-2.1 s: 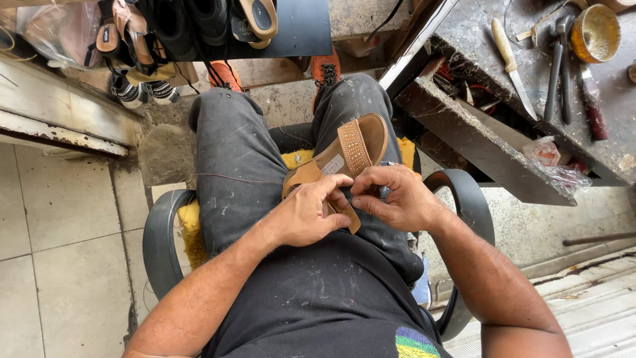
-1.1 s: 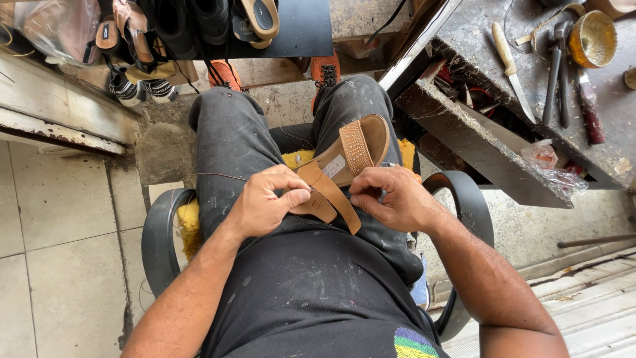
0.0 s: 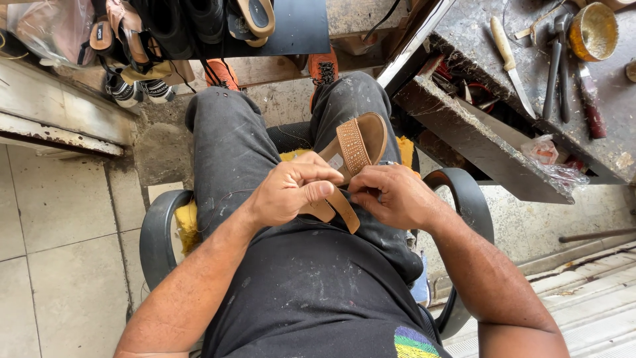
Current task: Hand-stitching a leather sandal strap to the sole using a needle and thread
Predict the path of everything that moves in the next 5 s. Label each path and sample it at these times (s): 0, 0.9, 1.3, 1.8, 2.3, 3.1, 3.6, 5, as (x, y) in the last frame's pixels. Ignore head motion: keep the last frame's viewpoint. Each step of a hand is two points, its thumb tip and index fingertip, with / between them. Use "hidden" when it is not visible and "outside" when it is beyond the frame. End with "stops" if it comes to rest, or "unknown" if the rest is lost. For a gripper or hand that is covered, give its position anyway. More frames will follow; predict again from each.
left hand: (334, 184)/(342, 178) (359, 182)/(353, 167) (350, 171)/(356, 166) (339, 187)/(357, 177) (339, 199)/(345, 186) (348, 190)/(334, 178) (345, 180)/(332, 170) (344, 180)/(354, 130)
right hand: (350, 197)/(351, 194) (384, 175)/(387, 158) (367, 177)/(378, 177) (360, 183)/(362, 184) (358, 184)/(364, 185) (350, 178)/(363, 178) (349, 169)/(370, 173) (351, 164)/(381, 175)

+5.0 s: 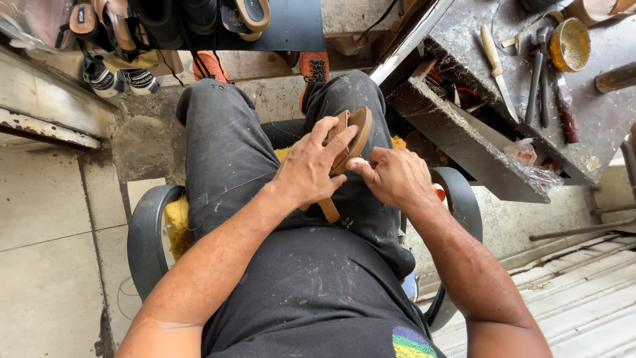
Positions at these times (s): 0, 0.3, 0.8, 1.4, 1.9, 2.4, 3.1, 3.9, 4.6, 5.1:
tan leather sandal with studded strap: (341, 152) (313, 138) (322, 145) (332, 153) (330, 152) (332, 153) stops
orange-handled stitching awl: (438, 194) (380, 175) (367, 237) (361, 230) stops
left hand: (343, 177)/(356, 127) (322, 152)/(317, 99) (328, 165)/(328, 109) (332, 176)/(338, 122) (332, 176)/(335, 120) (330, 177)/(333, 123) (332, 177)/(335, 124) stops
right hand: (350, 160)/(377, 172) (352, 193)/(369, 186) (332, 228)/(319, 218) (345, 177)/(350, 150) (345, 173)/(353, 150) (346, 169)/(353, 162) (344, 166)/(349, 171) (347, 158)/(351, 166) (346, 159)/(356, 156) (345, 159)/(354, 159)

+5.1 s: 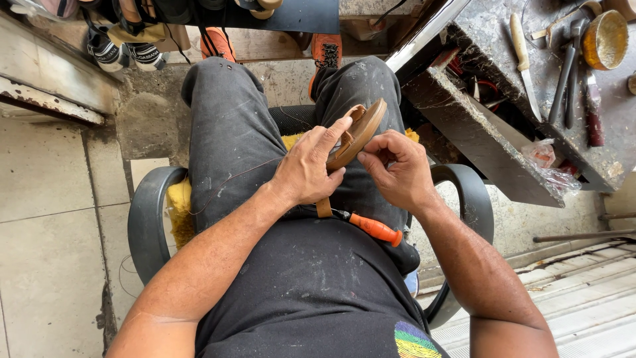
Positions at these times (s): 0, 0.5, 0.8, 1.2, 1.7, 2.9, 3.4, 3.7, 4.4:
tan leather sandal with studded strap: (346, 147) (346, 148) (346, 147) (346, 147) (345, 147) (347, 147) (347, 149) (342, 143) (340, 135)
right hand: (357, 152)/(367, 151) (357, 152)/(367, 154) (356, 154)/(365, 155) (357, 153)/(366, 155) (358, 153)/(368, 154) (359, 149)/(369, 152) (369, 147)/(374, 155) (410, 125)/(408, 126) (363, 227)/(350, 215)

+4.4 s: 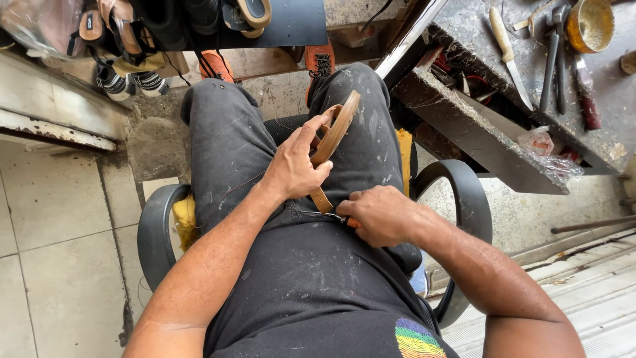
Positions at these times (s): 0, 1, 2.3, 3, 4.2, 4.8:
tan leather sandal with studded strap: (328, 141) (329, 130) (331, 133) (318, 134) (328, 159) (332, 158)
orange-handled stitching awl: (354, 222) (366, 190) (352, 195) (583, 195) (385, 177) (387, 179)
thin brown thread: (238, 186) hidden hidden (379, 125) hidden hidden
left hand: (330, 165)/(327, 115) (330, 148)/(339, 117) (330, 152)/(338, 102) (317, 146)/(316, 92) unknown
right hand: (359, 228)/(346, 217) (357, 174)/(357, 159) (342, 154)/(335, 148) (635, 170)/(608, 179) (360, 137)/(363, 128) (365, 138)/(366, 130)

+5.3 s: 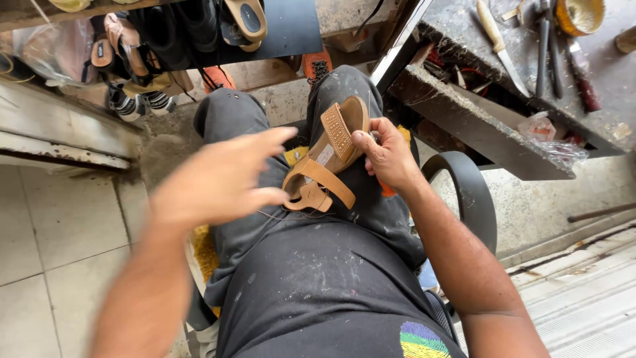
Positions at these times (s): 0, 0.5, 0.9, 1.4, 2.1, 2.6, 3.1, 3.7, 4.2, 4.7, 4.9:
tan leather sandal with studded strap: (328, 157) (331, 142) (318, 138) (308, 136) (301, 133) (300, 133) (298, 132) (319, 141) (324, 146) stops
orange-handled stitching awl: (383, 174) (481, 142) (547, 130) (376, 211) (345, 175) (334, 172) (318, 173) (380, 174) (380, 180) (371, 180) (374, 184)
thin brown thread: (273, 216) (424, 112) (404, 114) (358, 113) stops
left hand: (282, 202)/(290, 128) (336, 160)/(339, 116) (324, 152)/(327, 108) (308, 127)/(311, 101) (299, 122)/(298, 113) (298, 123)/(296, 115) (294, 124)/(293, 115) (323, 158)/(323, 135) (329, 172)/(348, 111) (328, 176)/(351, 119) (329, 176)/(352, 119)
right hand: (354, 133)/(361, 134) (467, 107)/(477, 93) (550, 91)/(571, 73) (371, 202)/(364, 177) (342, 184)/(336, 153) (332, 177)/(326, 148) (314, 181)/(311, 149) (382, 177)/(363, 160) (388, 183)/(368, 165) (371, 180)/(352, 160) (372, 181)/(352, 165)

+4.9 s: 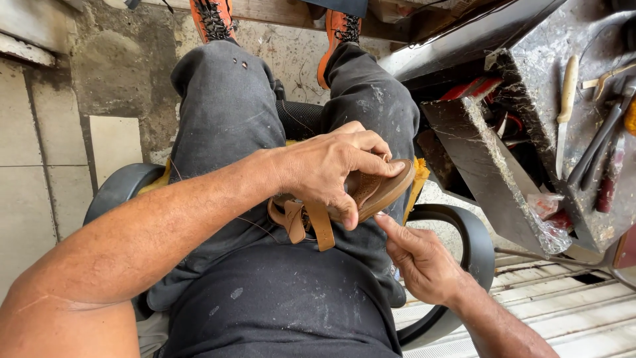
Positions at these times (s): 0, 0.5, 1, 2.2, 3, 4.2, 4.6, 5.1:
tan leather sandal with studded strap: (353, 192) (348, 194) (352, 194) (369, 187) (359, 200) (357, 195) stops
thin brown thread: (255, 225) (255, 225) (204, 200) (220, 210) (197, 229) (202, 181) (294, 180) (211, 172)
left hand: (350, 231)/(401, 171) (351, 242)/(375, 139) (353, 222)/(346, 142) (378, 215)/(362, 144) (306, 244)/(302, 170) (337, 210)/(351, 174) (257, 190)/(256, 188) (330, 192)/(344, 191)
right hand: (393, 244)/(376, 216) (395, 245)/(379, 219) (395, 242)/(380, 217) (403, 192)/(407, 193) (406, 198)/(408, 202) (407, 198)/(405, 204) stops

